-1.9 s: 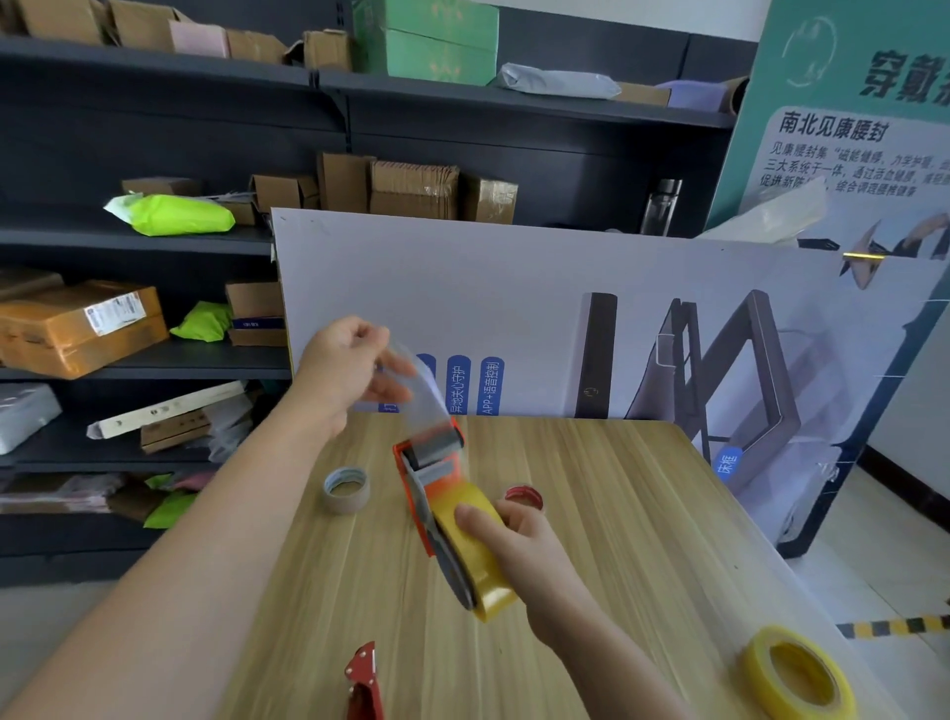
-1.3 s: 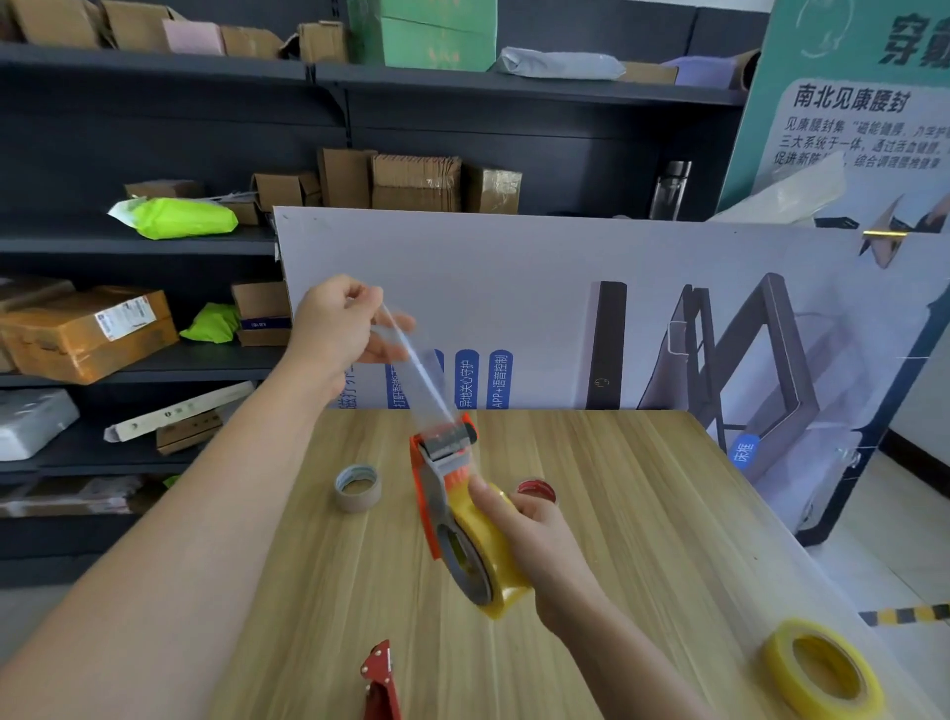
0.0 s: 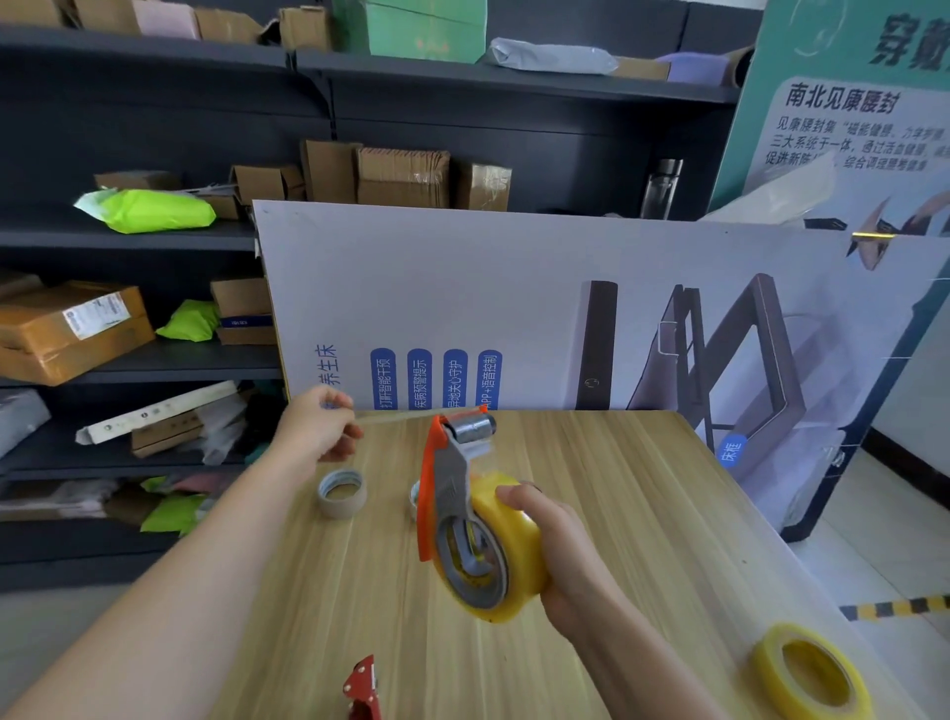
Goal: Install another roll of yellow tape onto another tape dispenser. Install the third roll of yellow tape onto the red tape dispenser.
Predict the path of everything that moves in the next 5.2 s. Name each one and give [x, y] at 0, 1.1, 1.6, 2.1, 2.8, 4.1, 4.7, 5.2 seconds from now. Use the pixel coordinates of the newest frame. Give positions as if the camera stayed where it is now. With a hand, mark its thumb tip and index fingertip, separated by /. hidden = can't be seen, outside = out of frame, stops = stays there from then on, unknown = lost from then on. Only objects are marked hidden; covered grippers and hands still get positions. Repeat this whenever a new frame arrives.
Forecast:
orange and grey tape dispenser with yellow tape: [475, 527] [492, 514] [488, 520] [504, 573] outside outside outside outside
left hand: [344, 418]/[351, 409] [449, 536]/[456, 526] [438, 539]/[452, 549] [468, 630]/[475, 636] outside outside outside/[537, 709] [710, 707]/[696, 662]
right hand: [491, 497]/[483, 502] [504, 470]/[500, 479] [501, 476]/[495, 488] [511, 553]/[506, 555] outside outside outside outside/[816, 705]

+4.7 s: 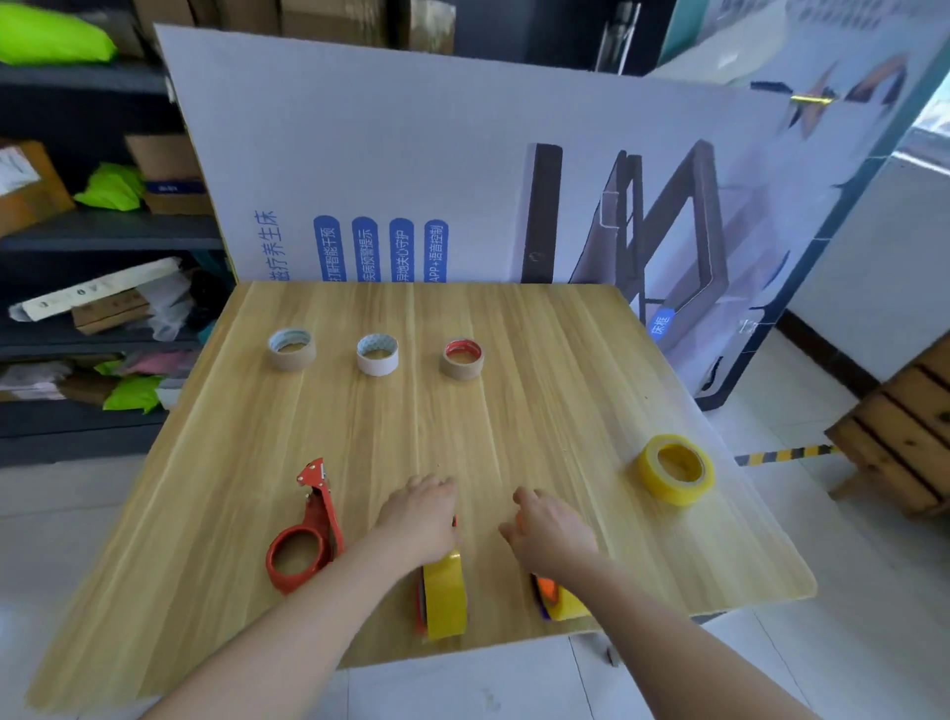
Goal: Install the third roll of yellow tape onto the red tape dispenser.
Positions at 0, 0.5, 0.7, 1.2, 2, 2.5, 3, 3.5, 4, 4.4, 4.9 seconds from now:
yellow tape roll: [675, 469] [675, 469] [675, 469] [678, 469] [667, 399] [692, 336] [688, 332] [532, 355] [351, 362] [331, 311] [260, 300]
left hand: [463, 526]/[451, 477] [582, 468]/[578, 443] [623, 458]/[621, 444] [671, 459]/[653, 433] [646, 382]/[652, 368] [665, 313]/[667, 297] [659, 303]/[669, 266] [498, 317]/[508, 271] [312, 326]/[319, 317] [286, 262]/[289, 253] [223, 245]/[226, 236]
right hand: [503, 516]/[518, 499] [649, 477]/[663, 466] [702, 476]/[711, 470] [709, 475]/[723, 479] [696, 391]/[699, 390] [748, 322]/[738, 331] [745, 314]/[725, 317] [579, 329]/[528, 350] [368, 339]/[317, 342] [344, 251]/[315, 299] [218, 277]/[207, 274]

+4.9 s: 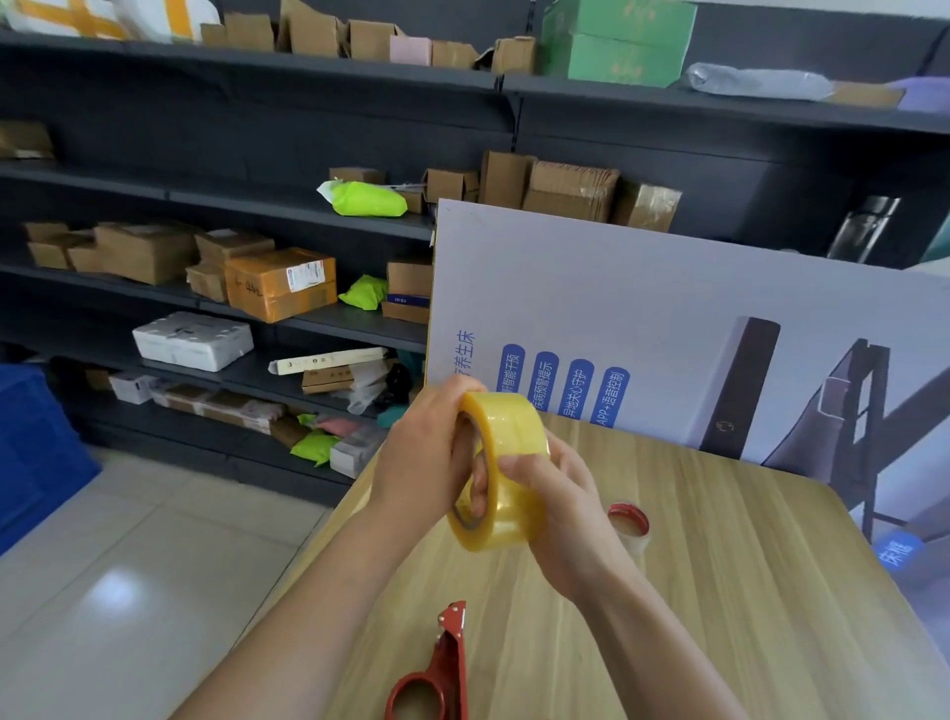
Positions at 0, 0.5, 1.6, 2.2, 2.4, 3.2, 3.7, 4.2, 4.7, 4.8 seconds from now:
yellow tape roll: [499, 471] [402, 435] [417, 490] [394, 492] [383, 492] [344, 482] [348, 462] [321, 484] [312, 515] [318, 516]
left hand: [481, 411]/[486, 404] [407, 385]/[414, 378] [436, 452]/[450, 429] [392, 426]/[418, 415] [374, 462]/[423, 421] [367, 389]/[411, 411] [365, 371]/[399, 381] [353, 366]/[393, 392] [306, 354]/[328, 432] [308, 350]/[349, 425]
right hand: [495, 469]/[475, 450] [399, 388]/[381, 415] [425, 472]/[402, 459] [385, 473]/[381, 467] [375, 468]/[369, 473] [377, 440]/[344, 447] [388, 389]/[375, 416] [310, 444]/[404, 376] [314, 473]/[404, 404] [318, 470]/[407, 406]

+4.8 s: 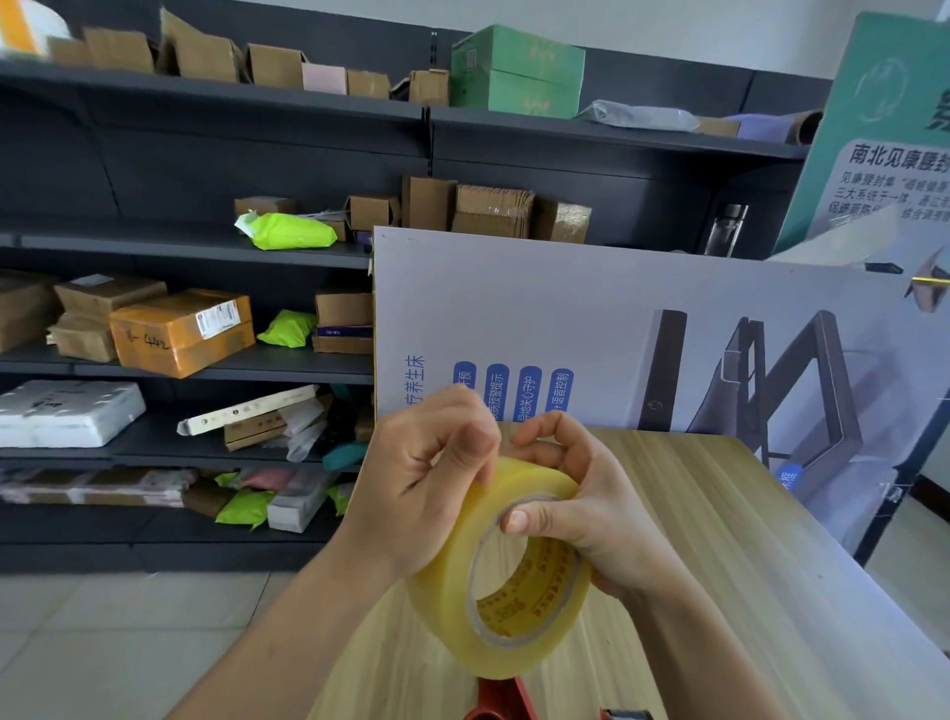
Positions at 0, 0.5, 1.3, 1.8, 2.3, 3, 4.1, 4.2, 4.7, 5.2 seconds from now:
yellow tape roll: [500, 567] [524, 577] [539, 593] [554, 565] [509, 532] [531, 591] [483, 698] outside outside outside
left hand: [490, 405]/[497, 471] [483, 415]/[527, 465] [529, 480]/[535, 485] [519, 422]/[517, 448] [455, 430]/[458, 449] [491, 522]/[513, 518] [479, 665]/[475, 646] [473, 688]/[474, 673] [489, 719]/[491, 693] [501, 691]/[497, 666]
right hand: [497, 521]/[505, 441] [516, 530]/[507, 451] [531, 543]/[500, 467] [563, 509]/[525, 467] [524, 473]/[499, 513] [535, 505]/[532, 556] [522, 606]/[505, 636] [526, 642]/[525, 657] [537, 682]/[525, 673] [532, 665]/[531, 678]

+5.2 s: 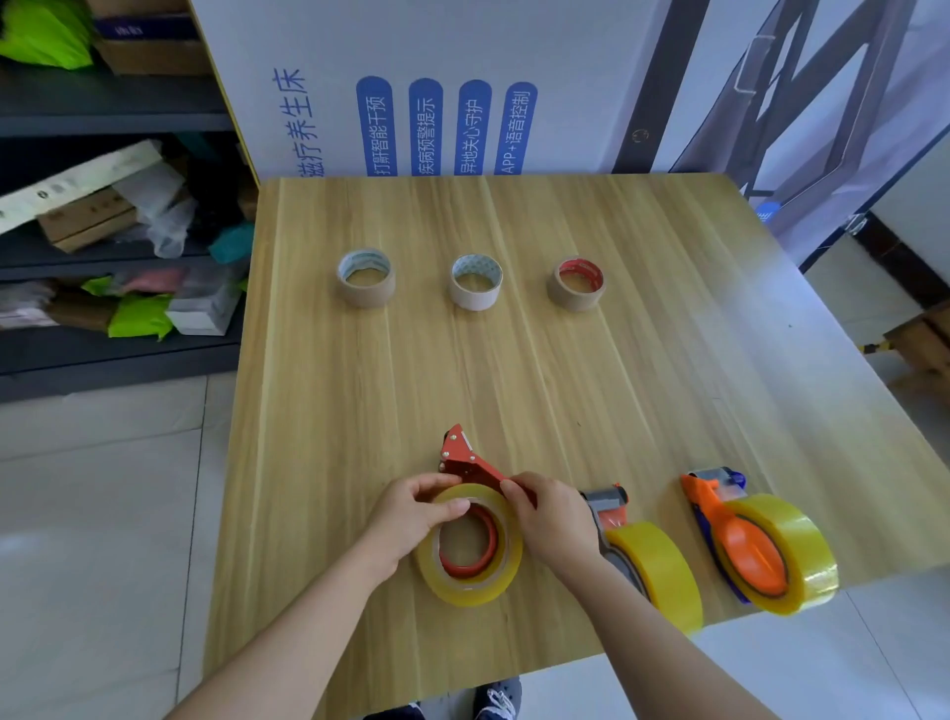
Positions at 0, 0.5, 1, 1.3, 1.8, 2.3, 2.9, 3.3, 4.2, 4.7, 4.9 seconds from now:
yellow tape roll: [469, 545] [460, 539] [441, 492] [432, 477] [444, 454] [431, 438] [425, 483] [446, 493] [467, 466] [463, 496] [436, 458]
red tape dispenser: [477, 502] [483, 499] [446, 528] [408, 434] [413, 343] [393, 299] [391, 319] [404, 323] [406, 327] [386, 388] [394, 327]
left hand: [471, 505]/[465, 479] [428, 482]/[432, 482] [376, 418]/[427, 445] [379, 370]/[397, 364] [343, 266]/[379, 215] [371, 271]/[399, 273] [290, 238]/[293, 269] [315, 260]/[372, 303] [368, 170]/[340, 213] [400, 199]/[363, 228] [332, 27]/[299, 72]
right hand: [504, 475]/[503, 480] [419, 608]/[469, 574] [446, 486]/[436, 496] [428, 469]/[409, 477] [411, 424]/[401, 447] [394, 407]/[379, 410] [373, 479]/[381, 466] [403, 499]/[394, 467] [443, 495]/[426, 462] [396, 404]/[404, 435] [370, 488]/[385, 450]

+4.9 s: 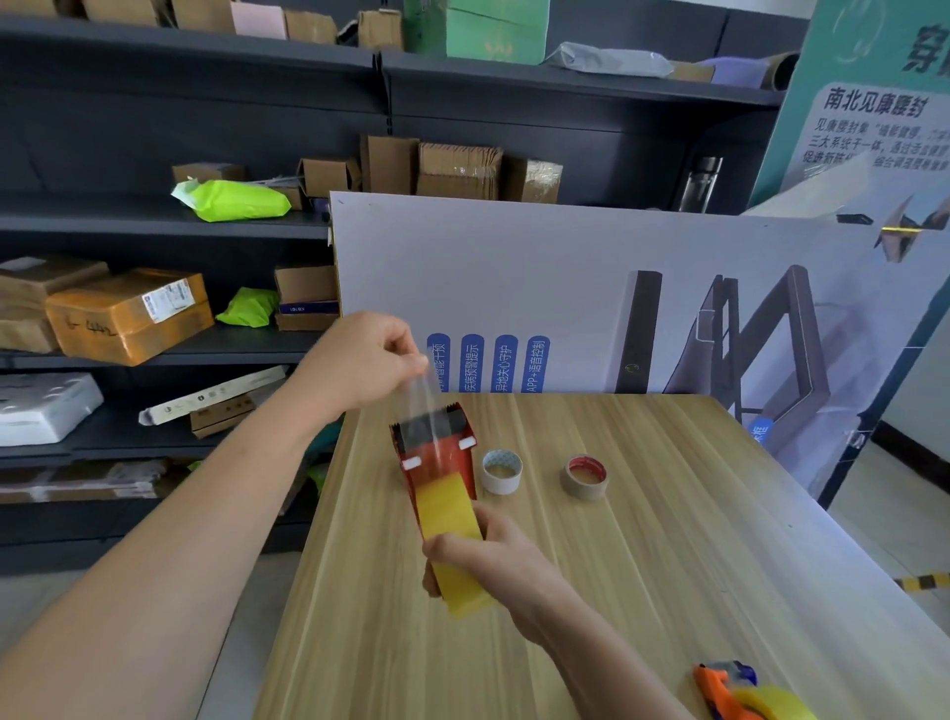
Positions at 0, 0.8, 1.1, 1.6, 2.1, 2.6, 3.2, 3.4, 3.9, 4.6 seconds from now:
yellow tape roll: [453, 542] [461, 539] [461, 541] [457, 568] [471, 572] [458, 575] [471, 557] [479, 546] [505, 519] [523, 536]
red tape dispenser: [438, 478] [435, 482] [436, 479] [428, 508] [442, 508] [427, 522] [434, 507] [443, 501] [472, 488] [494, 510]
left hand: [430, 357]/[418, 371] [429, 319]/[422, 331] [410, 317]/[401, 333] [440, 334]/[426, 348] [402, 344]/[394, 359] [377, 347]/[371, 360] [345, 351]/[340, 359] [355, 414]/[350, 393] [439, 512]/[445, 513] [472, 533]/[490, 551]
right hand: [418, 549]/[427, 539] [447, 490]/[434, 523] [454, 514]/[442, 528] [434, 519]/[434, 545] [452, 529]/[452, 550] [442, 518]/[446, 558] [466, 524]/[463, 555] [499, 509]/[477, 553] [529, 466]/[506, 493] [539, 476]/[518, 504]

